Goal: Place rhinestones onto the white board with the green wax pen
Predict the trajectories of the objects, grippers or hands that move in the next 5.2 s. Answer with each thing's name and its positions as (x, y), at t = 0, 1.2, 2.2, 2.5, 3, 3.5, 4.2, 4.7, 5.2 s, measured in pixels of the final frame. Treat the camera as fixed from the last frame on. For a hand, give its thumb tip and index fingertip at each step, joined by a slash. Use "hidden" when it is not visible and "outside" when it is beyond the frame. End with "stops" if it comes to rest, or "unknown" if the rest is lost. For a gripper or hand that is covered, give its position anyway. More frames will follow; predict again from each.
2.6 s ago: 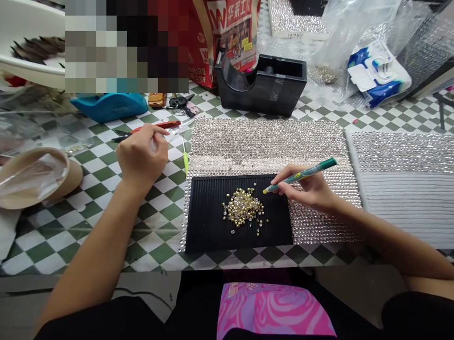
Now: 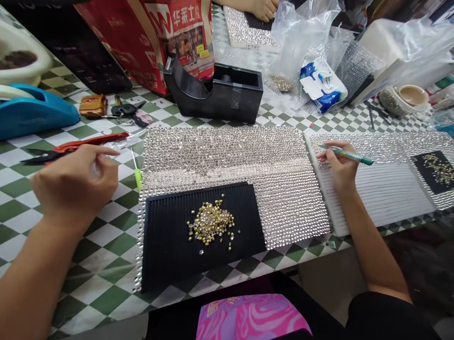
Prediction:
green wax pen: (347, 154) (347, 151) (348, 155) (285, 199) (262, 210) (301, 189) (342, 164) (345, 165) (284, 223)
left hand: (107, 158)/(117, 150) (93, 155)/(109, 145) (117, 173)/(133, 174) (121, 175)/(137, 178) (121, 176)/(137, 180) (122, 175)/(137, 176) (127, 173)/(137, 173) (129, 174)/(138, 175) (130, 175)/(140, 177)
right hand: (325, 149)/(326, 146) (326, 151)/(330, 147) (326, 154)/(325, 149) (267, 205)/(259, 198) (249, 216)/(241, 216) (282, 191)/(276, 186) (326, 161)/(328, 159) (329, 161)/(330, 159) (266, 219)/(256, 211)

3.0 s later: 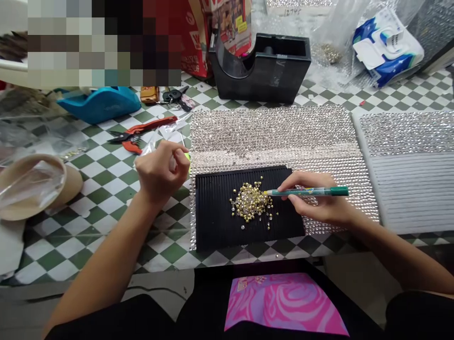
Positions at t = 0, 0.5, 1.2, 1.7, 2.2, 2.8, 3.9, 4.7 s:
green wax pen: (306, 192) (360, 171) (407, 147) (412, 149) (334, 206) (310, 207) (321, 196) (428, 156)
left hand: (178, 151)/(189, 156) (178, 150)/(188, 153) (180, 150)/(186, 151) (182, 150)/(188, 152) (183, 151)/(190, 154) (190, 155)/(197, 159) (190, 156)/(197, 159) (182, 151)/(188, 153)
right hand: (290, 197)/(283, 196) (331, 173)/(327, 167) (383, 144)/(385, 142) (387, 145)/(388, 142) (309, 201)/(301, 192) (290, 204)/(282, 201) (299, 198)/(291, 193) (401, 147)/(398, 144)

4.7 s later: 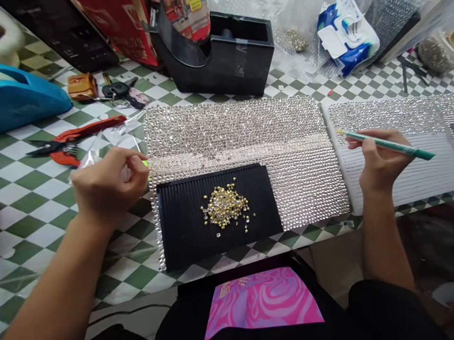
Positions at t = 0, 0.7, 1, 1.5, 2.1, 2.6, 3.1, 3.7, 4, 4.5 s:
green wax pen: (384, 144) (345, 109) (335, 111) (328, 108) (360, 96) (352, 101) (339, 148) (280, 198) (287, 196) (341, 213)
left hand: (134, 159)/(144, 161) (137, 155)/(147, 157) (135, 154)/(147, 158) (130, 152)/(141, 156) (131, 156)/(143, 159) (122, 153)/(126, 138) (125, 154)/(133, 141) (128, 157)/(138, 146) (128, 157)/(139, 146) (130, 160)/(139, 150)
right hand: (363, 136)/(360, 134) (331, 116)/(329, 109) (325, 118)/(321, 110) (322, 116)/(316, 107) (340, 102)/(343, 90) (335, 106)/(335, 96) (309, 155)/(313, 141) (269, 197)/(259, 198) (275, 194)/(266, 195) (297, 201)/(301, 182)

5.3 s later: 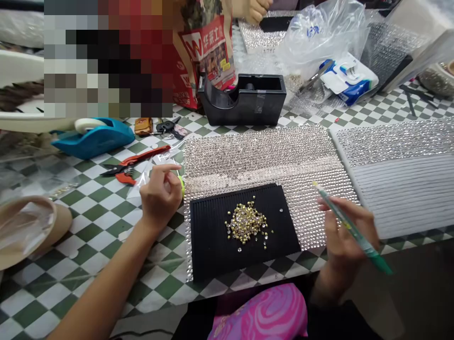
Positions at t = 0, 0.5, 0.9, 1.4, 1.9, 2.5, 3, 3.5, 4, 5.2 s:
green wax pen: (352, 229) (369, 225) (357, 222) (347, 215) (343, 213) (321, 219) (329, 225) (385, 198) (374, 151) (384, 154)
left hand: (171, 175)/(180, 169) (171, 176)/(182, 172) (170, 178)/(183, 174) (166, 179)/(173, 164) (167, 180)/(180, 171) (170, 182)/(185, 176) (175, 184)/(188, 177) stops
right hand: (324, 213)/(335, 200) (339, 206)/(343, 196) (326, 205)/(330, 196) (320, 203)/(319, 194) (317, 202)/(315, 194) (299, 216)/(296, 202) (303, 218)/(298, 213) (362, 193)/(353, 190) (348, 151)/(346, 152) (359, 150)/(360, 154)

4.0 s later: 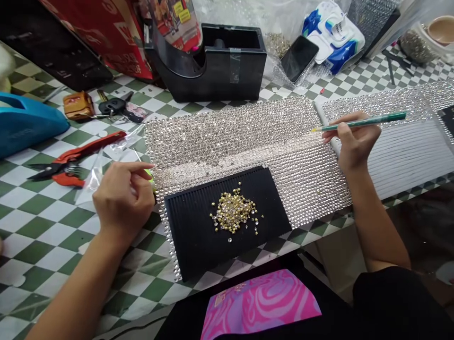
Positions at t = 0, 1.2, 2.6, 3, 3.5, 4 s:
green wax pen: (360, 123) (369, 126) (302, 210) (300, 210) (304, 208) (305, 207)
right hand: (335, 124)/(333, 126) (345, 123)/(346, 128) (275, 212)/(268, 209) (275, 211)/(267, 209) (277, 208)/(271, 204) (279, 205)/(274, 201)

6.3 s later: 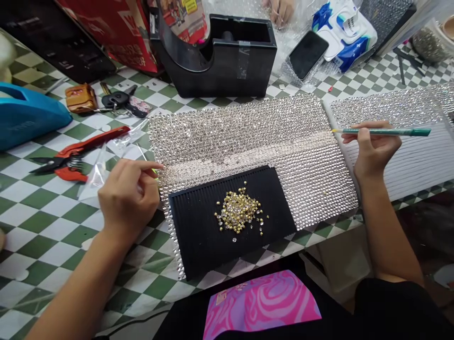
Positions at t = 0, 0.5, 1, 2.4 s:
green wax pen: (382, 131) (337, 214) (307, 213) (378, 130)
right hand: (358, 128)/(355, 130) (299, 209)/(293, 203) (280, 213)/(272, 210) (356, 127)/(354, 128)

